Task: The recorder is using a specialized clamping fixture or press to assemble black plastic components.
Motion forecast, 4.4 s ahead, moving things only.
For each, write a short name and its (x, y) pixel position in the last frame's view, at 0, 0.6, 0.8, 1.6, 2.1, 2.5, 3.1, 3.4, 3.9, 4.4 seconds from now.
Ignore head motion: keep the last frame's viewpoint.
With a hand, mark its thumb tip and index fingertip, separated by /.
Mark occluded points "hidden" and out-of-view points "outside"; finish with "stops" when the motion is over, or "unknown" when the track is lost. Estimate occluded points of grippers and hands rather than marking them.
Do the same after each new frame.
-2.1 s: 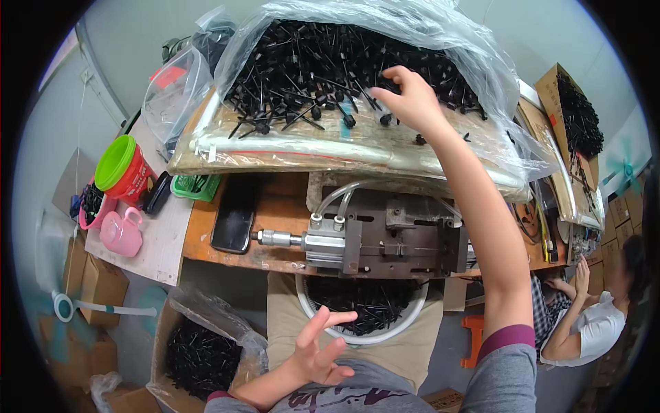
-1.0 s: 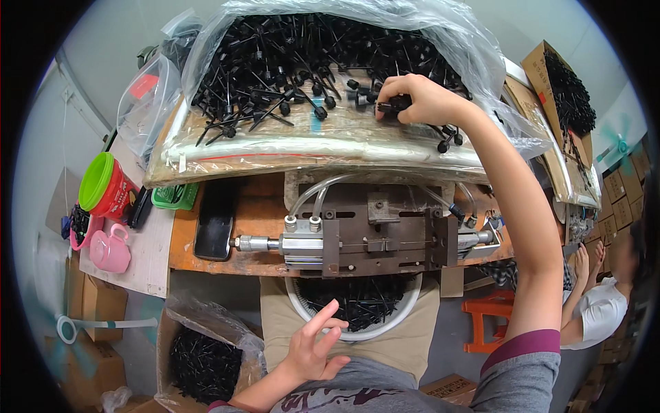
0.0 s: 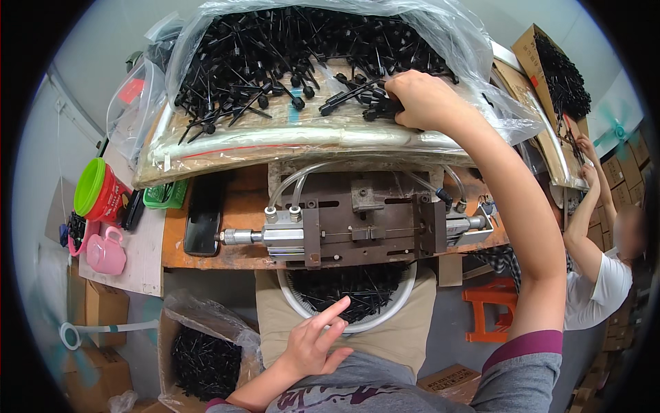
bunch of black plastic applicator stems: (388, 102) (413, 68) (447, 54) (415, 240) (465, 249) (455, 248) (410, 274) (440, 264) (445, 259) (432, 262)
black plastic applicator stem: hidden hidden hidden hidden (369, 231) (368, 228) (371, 246) hidden hidden hidden
left hand: (356, 349)/(345, 319) (349, 358)/(343, 319) (345, 324)/(344, 289) (391, 270)/(387, 243) (367, 284)/(367, 271) (365, 276)/(369, 262) (400, 328)/(400, 293) (376, 300)/(376, 280) (366, 278)/(367, 263) (381, 320)/(380, 284)
right hand: (405, 114)/(398, 100) (413, 81)/(412, 67) (431, 64)/(424, 57) (404, 240)/(409, 202) (434, 237)/(443, 222) (458, 243)/(450, 236) (398, 281)/(399, 258) (422, 256)/(430, 245) (455, 253)/(445, 250) (450, 248)/(436, 247)

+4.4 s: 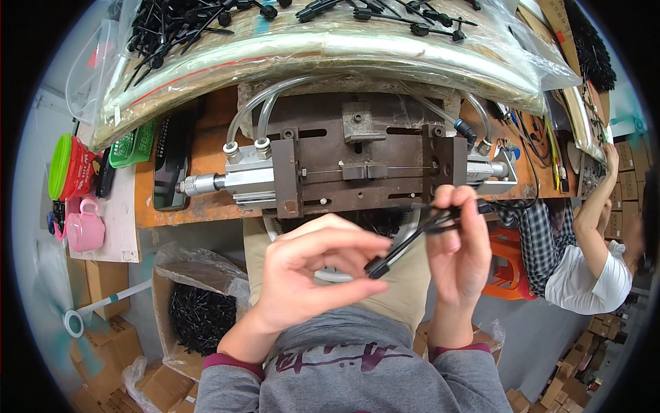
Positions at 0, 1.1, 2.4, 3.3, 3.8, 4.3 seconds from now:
bunch of black plastic applicator stems: (449, 217) (418, 214) hidden hidden hidden hidden
bunch of black plastic applicator stems: hidden hidden hidden hidden (328, 3) (315, 0)
black plastic applicator stem: (397, 251) (364, 190) hidden hidden hidden hidden
black plastic applicator stem: hidden hidden (345, 212) (340, 214) (331, 199) (366, 165)
black plastic applicator stem: hidden hidden (432, 209) (368, 167) hidden hidden
left hand: (379, 290)/(379, 244) (405, 281)/(400, 246) (358, 247)/(361, 193) (347, 280)/(335, 245) (342, 258)/(337, 228) (366, 230)/(365, 213)
right hand: (473, 202)/(455, 198) (398, 240)/(399, 212) (398, 239)/(410, 202) (377, 229)/(364, 208) (372, 199)/(371, 165) (332, 4)/outside

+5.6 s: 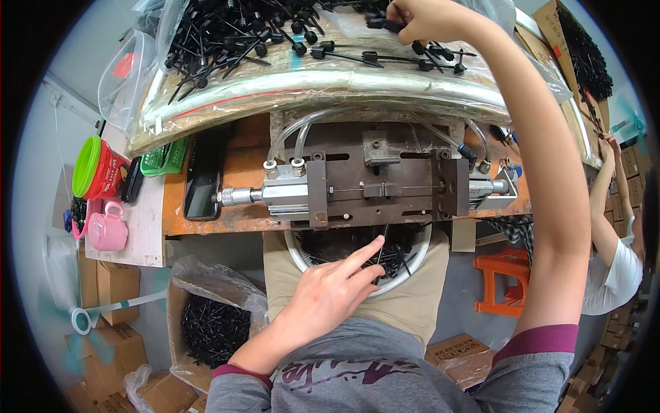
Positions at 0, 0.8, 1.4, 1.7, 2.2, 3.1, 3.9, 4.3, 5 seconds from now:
bunch of black plastic applicator stems: (386, 23) (418, 243) (458, 219) (482, 209) (452, 243) (460, 231) (488, 219) (481, 228) hidden
black plastic applicator stem: hidden (393, 221) (378, 230) (383, 189) (382, 190) hidden hidden hidden hidden
black plastic applicator stem: hidden hidden hidden hidden hidden hidden (388, 224) (384, 183) hidden
left hand: (374, 291)/(373, 274) (376, 237)/(376, 188) (373, 293)/(369, 255) (382, 247)/(383, 230) (395, 251)/(396, 224) (384, 240)/(386, 222) (385, 278)/(385, 253) (385, 240)/(385, 222) (393, 270)/(402, 244)
right hand: (401, 42)/(408, 35) (408, 252)/(390, 235) (429, 231)/(419, 213) (457, 209)/(465, 174) (446, 241)/(455, 224) (444, 229)/(454, 220) (480, 214)/(478, 199) (469, 219)/(472, 202) (445, 230)/(441, 207)

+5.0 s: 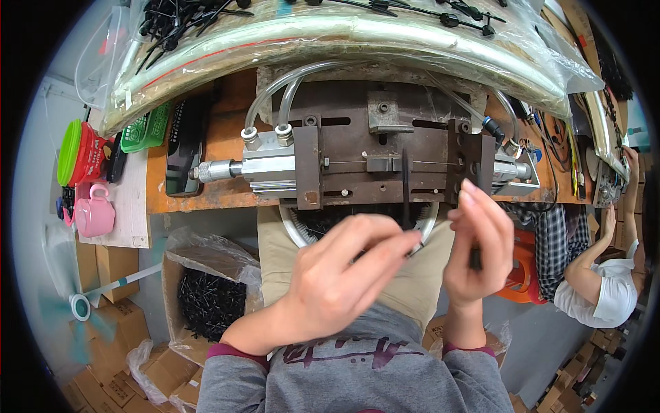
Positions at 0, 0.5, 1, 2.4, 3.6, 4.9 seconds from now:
bunch of black plastic applicator stems: hidden hidden hidden (419, 183) (318, 168) hidden
black plastic applicator stem: (405, 191) (391, 155) hidden hidden hidden hidden
black plastic applicator stem: (474, 243) (496, 217) (391, 184) hidden hidden hidden
black plastic applicator stem: hidden hidden hidden hidden (389, 161) (376, 178)
left hand: (397, 262)/(411, 234) (384, 225)/(390, 202) (354, 4)/outside (413, 202)/(429, 152) (310, 185)/(313, 129) (365, 244)/(380, 215)
right hand: (460, 218)/(461, 193) (461, 255)/(500, 199) (398, 224)/(401, 211) (395, 257)/(396, 241) (394, 236)/(388, 203) (508, 26)/outside

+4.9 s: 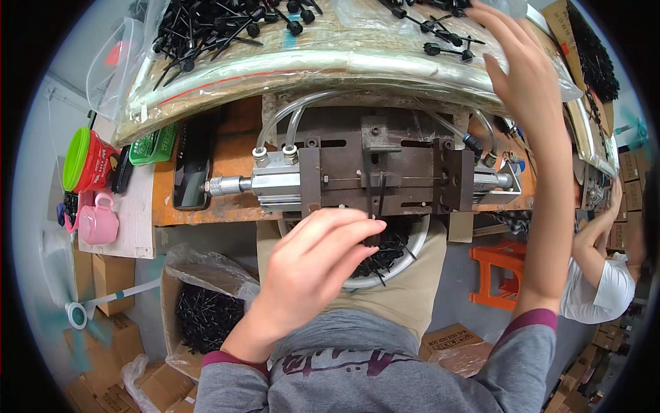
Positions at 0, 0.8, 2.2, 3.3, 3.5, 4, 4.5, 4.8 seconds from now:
bunch of black plastic applicator stems: hidden (483, 31) (469, 222) (456, 237) (459, 237) (427, 225) hidden hidden
black plastic applicator stem: (381, 201) (383, 167) hidden hidden hidden hidden hidden hidden
black plastic applicator stem: hidden hidden hidden (382, 178) (381, 173) (381, 192) hidden hidden
black plastic applicator stem: hidden hidden hidden hidden hidden hidden (478, 217) (492, 223)
left hand: (361, 251)/(373, 224) (382, 234)/(384, 214) (383, 233)/(382, 215) (378, 241)/(385, 220) (380, 233)/(384, 213) (405, 279)/(416, 254) (378, 234)/(382, 215) (384, 241)/(387, 213)
right hand: (484, 49)/(468, 19) (475, 38)/(465, 25) (447, 216)/(471, 210) (435, 228)/(442, 216) (435, 229)/(457, 221) (414, 238)/(421, 226) (458, 250)/(484, 200) (459, 236)/(490, 218)

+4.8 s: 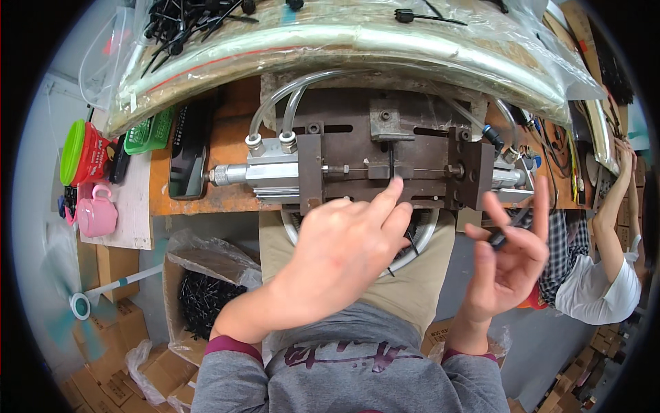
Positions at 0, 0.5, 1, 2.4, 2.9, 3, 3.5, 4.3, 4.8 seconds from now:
bunch of black plastic applicator stems: hidden hidden hidden hidden hidden hidden (230, 13) outside outside
black plastic applicator stem: (511, 226) (392, 163) (395, 176) hidden hidden hidden hidden hidden hidden
black plastic applicator stem: hidden hidden (472, 58) (301, 189) (307, 205) (301, 210) (291, 225) (346, 248) (384, 171)
left hand: (393, 237)/(398, 206) (432, 14)/outside (471, 74)/(485, 52) (328, 258)/(318, 222) (321, 272)/(308, 243) (316, 273)/(303, 244) (305, 276)/(295, 249) (348, 301)/(351, 281) (384, 240)/(386, 215)
right hand: (474, 236)/(509, 221) (394, 229)/(393, 216) (401, 235)/(420, 202) (389, 216)/(391, 192) (167, 50)/(173, 6) (171, 41)/outside (210, 10)/outside outside (419, 13)/outside

